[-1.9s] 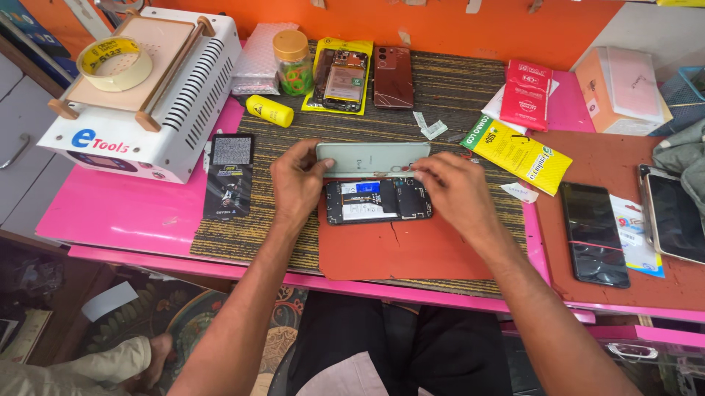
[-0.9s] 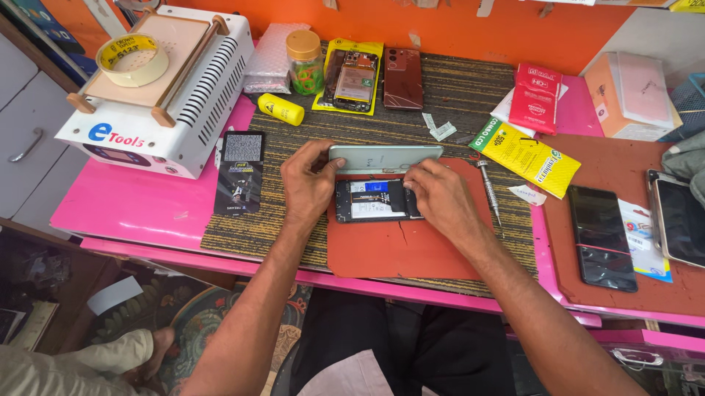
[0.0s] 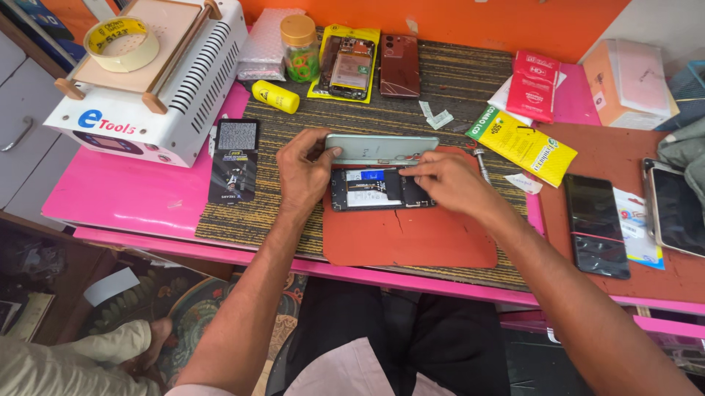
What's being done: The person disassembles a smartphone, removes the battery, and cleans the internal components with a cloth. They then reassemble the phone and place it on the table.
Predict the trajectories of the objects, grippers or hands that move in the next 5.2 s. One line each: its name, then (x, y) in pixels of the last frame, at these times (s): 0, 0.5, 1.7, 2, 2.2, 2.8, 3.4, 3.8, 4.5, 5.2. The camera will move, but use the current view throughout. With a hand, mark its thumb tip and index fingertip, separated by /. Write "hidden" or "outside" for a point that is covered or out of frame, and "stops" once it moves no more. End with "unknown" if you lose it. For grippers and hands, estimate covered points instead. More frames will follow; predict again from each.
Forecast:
mint green phone back cover: (381, 148) (378, 147) (376, 169) (374, 167) (377, 146) (373, 141) (371, 144) (371, 144) (371, 144) (386, 141)
small black camera cover piece: hidden hidden (388, 153) (393, 154) (447, 126) (412, 170) (418, 166) (419, 173) stops
left hand: (338, 151)/(333, 136) (337, 151)/(331, 135) (330, 171)/(333, 166) (328, 172)/(332, 165) (329, 160)/(333, 142) (328, 156)/(322, 120) (408, 167)/(414, 158) (409, 174)/(417, 164) (403, 181)/(417, 166) (357, 148)/(354, 118)
right hand: (421, 182)/(404, 174) (422, 178)/(403, 172) (420, 143)/(415, 131) (408, 156)/(408, 147) (456, 135)/(462, 126) (429, 172)/(423, 166) (426, 173)/(423, 161) (425, 177)/(427, 170) (439, 165)/(434, 160) (444, 152)/(443, 155)

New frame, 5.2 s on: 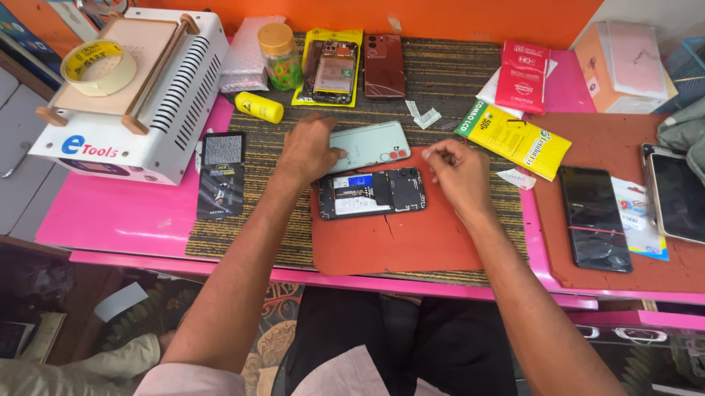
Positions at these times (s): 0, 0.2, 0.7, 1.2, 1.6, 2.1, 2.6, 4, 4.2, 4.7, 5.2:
mint green phone back cover: (368, 145) (381, 152) (370, 194) (378, 194) (388, 176) (394, 155) (396, 150) (398, 194) (399, 192) (397, 198) (402, 206)
black smartphone with blue-and-white battery label: (371, 192) (371, 192) (372, 198) (380, 197) (391, 177) (398, 155) (399, 149) (401, 194) (402, 192) (401, 199) (408, 206)
left hand: (341, 154)/(336, 124) (343, 159)/(356, 137) (345, 202)/(331, 164) (344, 216)/(339, 169) (342, 178)/(347, 168) (354, 164)/(357, 150) (362, 172)/(365, 154) (403, 147)/(408, 152) (404, 144)/(407, 155) (395, 145)/(397, 157) (410, 143)/(410, 160)
right hand: (428, 153)/(428, 155) (435, 147)/(435, 147) (410, 184)/(406, 165) (410, 198)/(409, 168) (423, 175)/(430, 151) (443, 157)/(437, 144) (448, 156)/(440, 144) (437, 153)/(427, 151) (434, 154)/(426, 154) (430, 157)/(425, 161) (427, 156)/(420, 159)

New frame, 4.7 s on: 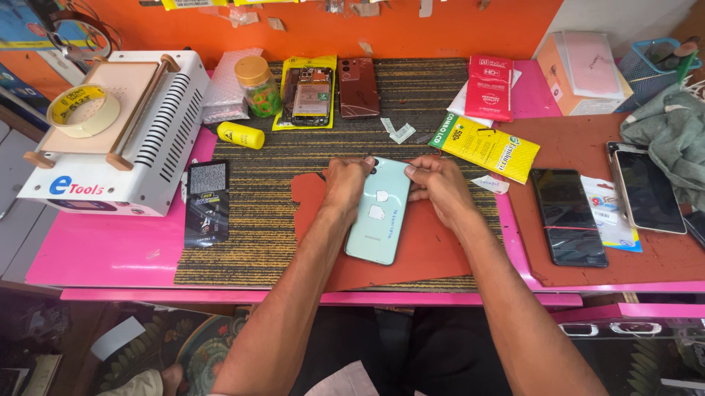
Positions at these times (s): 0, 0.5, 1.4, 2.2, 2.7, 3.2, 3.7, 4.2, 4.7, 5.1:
mint green phone back cover: (378, 210) (383, 217) (389, 195) (391, 177) (393, 153) (398, 133) (401, 129) (402, 138) (408, 164) (397, 160)
black smartphone with blue-and-white battery label: (378, 210) (383, 217) (389, 195) (391, 177) (393, 153) (398, 133) (401, 129) (402, 138) (405, 173) (395, 173)
left hand: (371, 159)/(375, 170) (385, 156)/(387, 172) (375, 170)/(382, 176) (371, 191)/(379, 190) (382, 190)/(386, 178) (386, 187)/(387, 180) (374, 174)/(376, 171) (386, 192)/(366, 138) (402, 182)/(391, 165) (402, 175)/(400, 153)
right hand: (407, 167)/(402, 172) (403, 167)/(397, 170) (422, 157)/(410, 156) (422, 157)/(409, 158) (414, 160)/(406, 154) (414, 168)/(406, 160) (403, 177)/(398, 161) (414, 180)/(403, 163) (446, 160)/(430, 155) (406, 180)/(413, 153)

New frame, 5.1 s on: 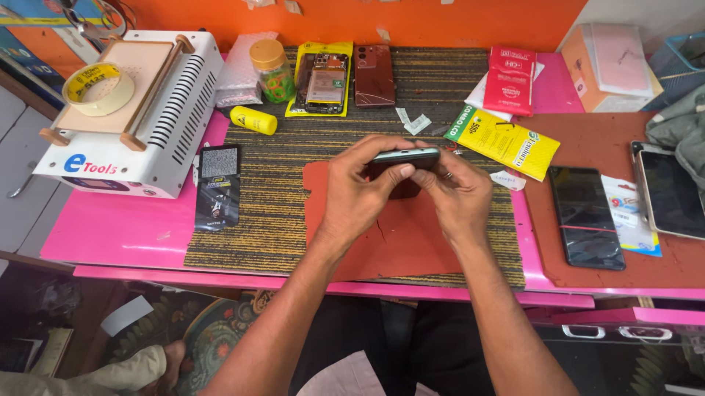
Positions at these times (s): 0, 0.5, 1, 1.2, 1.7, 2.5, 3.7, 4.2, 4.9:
black smartphone with blue-and-white battery label: (403, 166) (414, 174) (407, 174) (406, 177) (415, 165) (384, 178) (400, 158) (437, 151) (407, 172)
left hand: (411, 168)/(410, 145) (416, 160)/(418, 144) (400, 164)/(398, 142) (403, 164)/(402, 147) (393, 171)/(387, 149) (349, 175)/(351, 160) (392, 170)/(387, 151) (412, 161)/(412, 137) (383, 176)/(385, 169)
right hand: (414, 174)/(422, 146) (423, 162)/(432, 145) (420, 167)/(426, 144) (405, 164)/(411, 147) (444, 149)/(455, 128) (410, 174)/(412, 158) (410, 182)/(408, 163) (420, 177)/(425, 147) (414, 176)/(422, 157)

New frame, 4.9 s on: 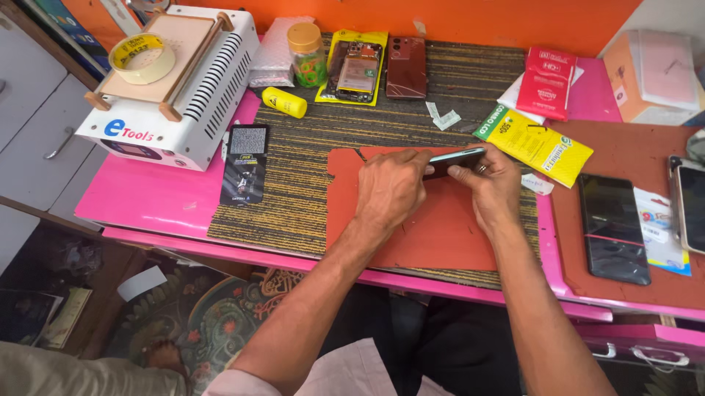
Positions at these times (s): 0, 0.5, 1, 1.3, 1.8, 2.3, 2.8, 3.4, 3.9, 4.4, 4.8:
black smartphone with blue-and-white battery label: (447, 165) (441, 167) (442, 179) (322, 167) (241, 168) (232, 182) stops
opened phone with yellow-edged white battery: (359, 68) (359, 68) (359, 68) (359, 68) (359, 68) (359, 68) (371, 62) (425, 186) (416, 203) (420, 200) (422, 202)
left hand: (423, 167)/(426, 160) (405, 185)/(399, 143) (432, 226)/(404, 160) (334, 207)/(290, 163) (269, 186)/(235, 157) (383, 114)/(355, 82) (389, 89)/(348, 58) (423, 205)/(403, 159) (395, 226)/(388, 165) stops
right hand: (452, 172)/(462, 153) (461, 164)/(470, 144) (495, 146)/(464, 146) (493, 142)/(472, 142) (479, 147)/(472, 142) (473, 151)/(469, 144) (475, 150)/(472, 142) (447, 179)/(428, 163) (444, 172)/(439, 169) stops

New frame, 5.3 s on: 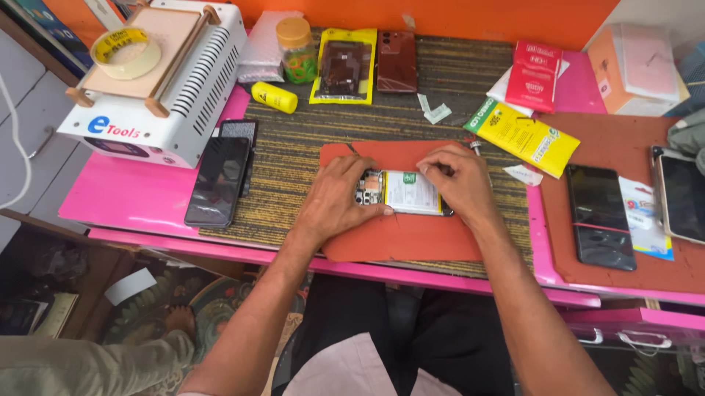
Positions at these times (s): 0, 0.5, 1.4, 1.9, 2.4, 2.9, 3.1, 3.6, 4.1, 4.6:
opened phone with yellow-edged white battery: (404, 191) (415, 190) (415, 190) (415, 190) (415, 190) (415, 190) (415, 190) (427, 194) (425, 187) (420, 168)
left hand: (387, 211)/(371, 162) (378, 179)/(377, 173) (379, 183)/(377, 176) (368, 191)/(373, 180) (368, 194)/(379, 181) (389, 188)/(389, 172) (410, 186)/(410, 173) (401, 172)/(405, 169) (401, 162)/(401, 160) (415, 156)/(412, 144)
right hand: (425, 167)/(422, 163) (448, 151)/(443, 148) (444, 156)/(437, 154) (444, 157)/(438, 153) (445, 157)/(439, 153) (445, 157)/(438, 154) (445, 158)/(438, 155) (441, 159)/(435, 155) (438, 157)/(435, 152) (415, 196)/(442, 126)

